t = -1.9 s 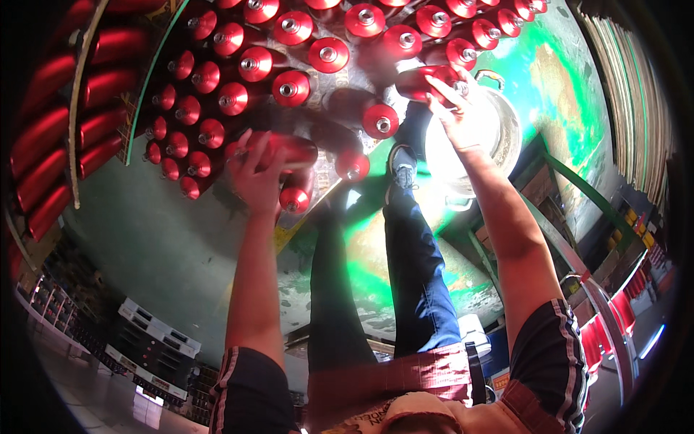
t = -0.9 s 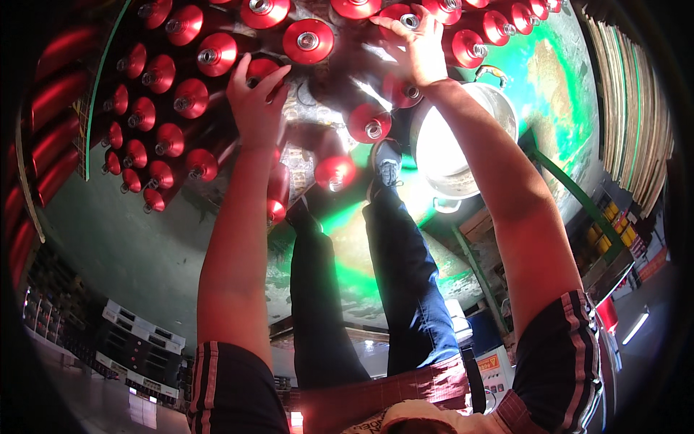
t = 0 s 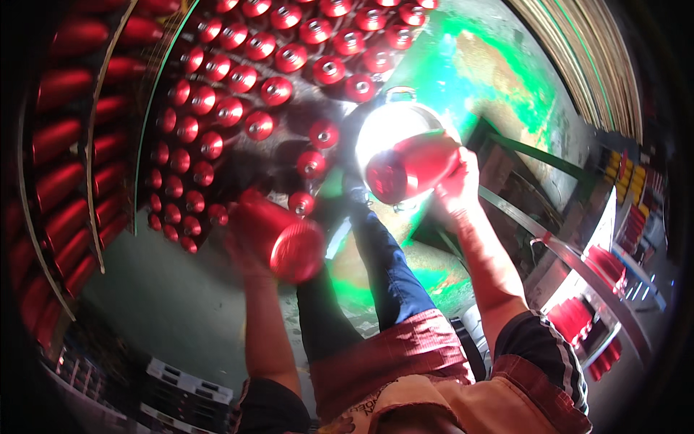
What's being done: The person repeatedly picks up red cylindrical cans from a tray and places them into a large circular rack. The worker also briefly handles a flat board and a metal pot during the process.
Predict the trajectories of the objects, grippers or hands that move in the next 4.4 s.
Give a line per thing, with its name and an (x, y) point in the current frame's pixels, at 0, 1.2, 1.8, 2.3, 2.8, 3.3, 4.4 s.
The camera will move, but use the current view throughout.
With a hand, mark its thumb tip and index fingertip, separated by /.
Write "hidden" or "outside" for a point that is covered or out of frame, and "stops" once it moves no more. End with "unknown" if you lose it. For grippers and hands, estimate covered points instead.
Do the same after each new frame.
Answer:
red metal bottle: (276, 237) hidden (587, 379) (614, 264) (612, 248) (612, 248) hidden
red metal bottle: (412, 166) (513, 359) (572, 298) (574, 305) (574, 305) hidden hidden
right hand: (451, 152)/(440, 131) (533, 367)/(536, 358) (570, 310)/(578, 308) (576, 319)/(580, 320) (581, 288)/(582, 287) (583, 305)/(582, 307) (508, 359)/(511, 351)

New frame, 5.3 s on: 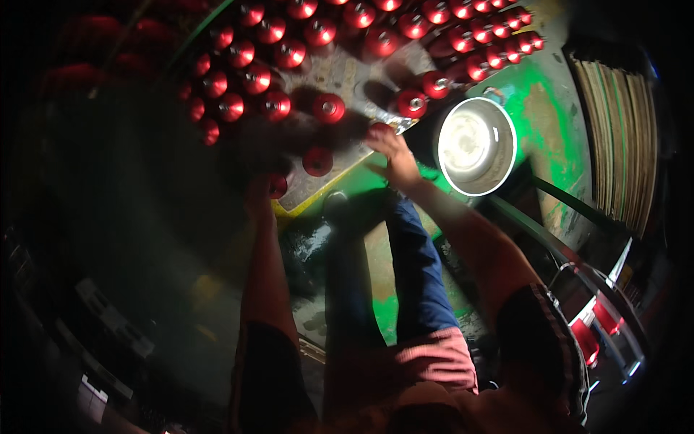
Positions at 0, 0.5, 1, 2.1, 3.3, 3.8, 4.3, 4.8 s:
red metal bottle: (329, 107) (326, 101) (349, 107) outside (585, 397) (581, 407) (581, 407) hidden
red metal bottle: (380, 136) hidden hidden hidden (548, 365) (545, 362) (549, 375) (603, 337)
red metal bottle: (317, 162) (317, 162) (311, 172) (475, 382) (579, 336) (569, 349) stops
red metal bottle: (275, 184) (289, 173) hidden (403, 411) (563, 345) (577, 340) (570, 336) (567, 346)
left hand: (265, 178)/(264, 174) (299, 168)/(295, 155) (316, 189)/(312, 183) (451, 400)/(460, 398) (576, 338)/(579, 331) (586, 339)/(590, 332) (568, 343)/(574, 338) (552, 365)/(556, 359)
right hand: (371, 166)/(366, 142) (335, 121)/(334, 96) (350, 141)/(344, 124) (509, 413)/(518, 401) (570, 349)/(574, 339) (569, 347)/(570, 342) (569, 369)/(571, 363) (620, 334)/(622, 330)

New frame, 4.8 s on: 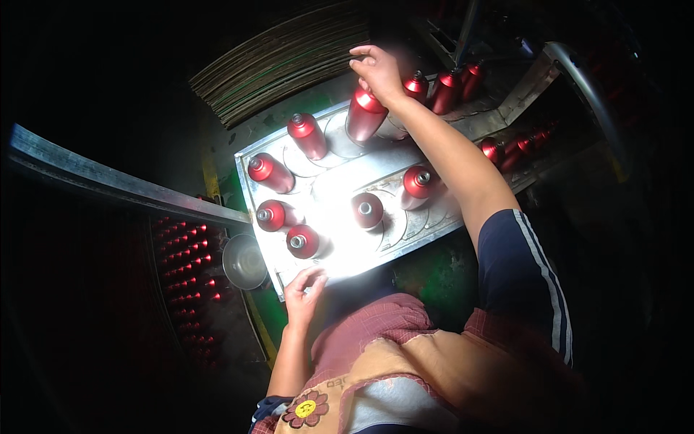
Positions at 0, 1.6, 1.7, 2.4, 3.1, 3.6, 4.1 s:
red metal bottle: hidden (200, 361) (200, 361) (206, 357) (197, 309) (205, 282) (211, 325)
red metal bottle: hidden (200, 340) (200, 340) (210, 331) (225, 296) (233, 267) (217, 304)
left hand: (321, 281)/(321, 270) (240, 384)/(243, 384) (238, 381)/(239, 382) (226, 358)/(220, 356) (205, 305)/(213, 298) (218, 274)/(225, 269) (212, 321)/(215, 317)
right hand: (350, 64)/(349, 55) (219, 354)/(212, 350) (219, 353)/(211, 350) (223, 336)/(214, 336) (232, 284)/(236, 284) (235, 263)/(238, 267) (224, 292)/(227, 288)

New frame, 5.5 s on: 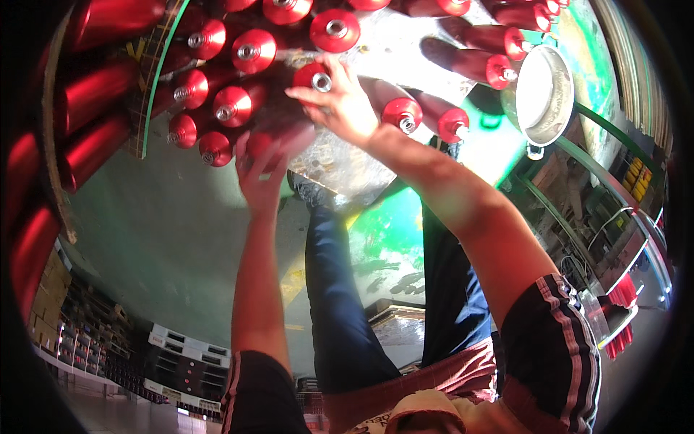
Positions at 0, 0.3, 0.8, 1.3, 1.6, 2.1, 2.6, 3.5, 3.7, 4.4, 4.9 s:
red metal bottle: (400, 114) (400, 114) (400, 114) (400, 114) (400, 114) (400, 114) (400, 114) (437, 232) (460, 316) (590, 313) (617, 308)
red metal bottle: (448, 120) (448, 120) (448, 120) (448, 120) (448, 120) (448, 120) (448, 120) (525, 229) (546, 324) (514, 365) (575, 324)
red metal bottle: (266, 146) (315, 240) (497, 94) (526, 108) (429, 209) (322, 153) (345, 147) (362, 271) (367, 307) (567, 314) (614, 305)
red metal bottle: (314, 82) (468, 199) (558, 146) (565, 139) (555, 209) (417, 173) (410, 160) hidden hidden (486, 370) (552, 329)
left hand: (284, 159)/(279, 144) (303, 251)/(298, 217) (532, 86)/(547, 92) (565, 80)/(571, 101) (468, 157)/(470, 148) (343, 161)/(342, 149) (363, 158)/(370, 151) (399, 248)/(403, 247) (420, 318)/(427, 316) (587, 337)/(590, 331) (609, 305)/(611, 302)
right hand: (313, 110)/(289, 94) (478, 198)/(474, 166) (570, 137)/(561, 123) (586, 134)/(578, 117) (579, 192)/(570, 171) (400, 186)/(397, 174) (392, 172)/(388, 170) (511, 257)/(518, 249) (524, 339)/(535, 331) (515, 366)/(520, 358) (573, 325)/(575, 321)

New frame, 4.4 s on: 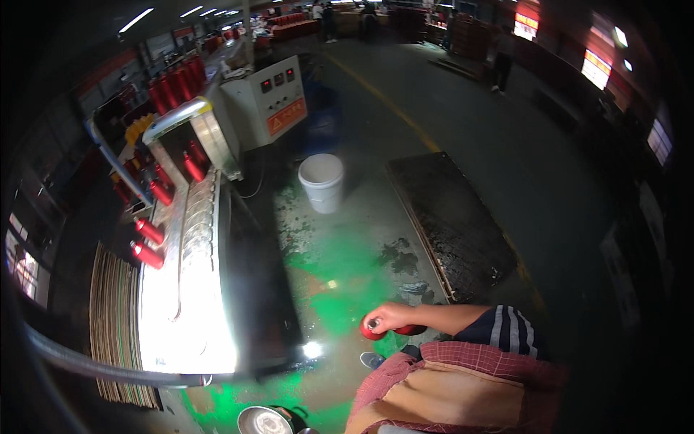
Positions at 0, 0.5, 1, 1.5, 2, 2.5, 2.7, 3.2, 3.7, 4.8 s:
red metal bottle: (289, 414) (213, 335) (162, 254) (159, 244) hidden hidden hidden hidden hidden hidden
red metal bottle: (374, 327) (267, 269) (174, 216) (175, 218) hidden hidden hidden hidden hidden hidden
red metal bottle: (311, 429) (227, 359) (173, 278) (170, 258) hidden hidden hidden hidden hidden hidden
red metal bottle: (409, 327) (298, 273) (195, 207) (185, 197) (134, 236) (138, 199) (137, 202) (139, 207) (143, 212) (148, 205)
left hand: (291, 414)/(285, 409) (220, 317)/(217, 313) (166, 262)/(164, 260) (165, 245)/(162, 249) (98, 243)/(106, 245) (140, 235)/(156, 216) (140, 236)/(154, 217) (141, 231)/(156, 218) (142, 230)/(149, 232) (155, 223)/(132, 227)
right hand: (373, 333)/(364, 327) (270, 274)/(265, 270) (181, 216)/(177, 215) (172, 204)/(167, 204) (134, 217)/(133, 240) (142, 183)/(124, 201) (134, 193)/(122, 203) (134, 204)/(123, 210) (144, 193)/(133, 216) (156, 178)/(147, 190)

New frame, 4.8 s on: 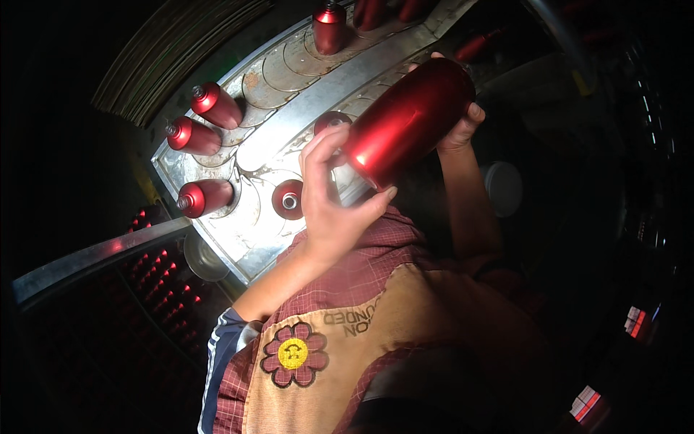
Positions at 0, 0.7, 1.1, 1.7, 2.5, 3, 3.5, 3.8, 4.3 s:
red metal bottle: (410, 122) (414, 125) (407, 123) (337, 131) hidden hidden hidden hidden hidden
left hand: (384, 190)/(343, 131) (395, 190)/(355, 118) (349, 191)/(312, 130) (267, 256)/(265, 244) (294, 346)/(292, 339) (251, 373)/(250, 369) (251, 363)/(251, 361) (239, 343)/(235, 345) (233, 334)/(227, 336)
right hand: (471, 109)/(430, 55) (481, 102)/(437, 61) (475, 112)/(429, 64) (332, 142)/(343, 109) (331, 260)/(325, 251) (279, 316)/(271, 313) (235, 332)/(225, 330) (220, 321)/(209, 321) (213, 308)/(205, 311)

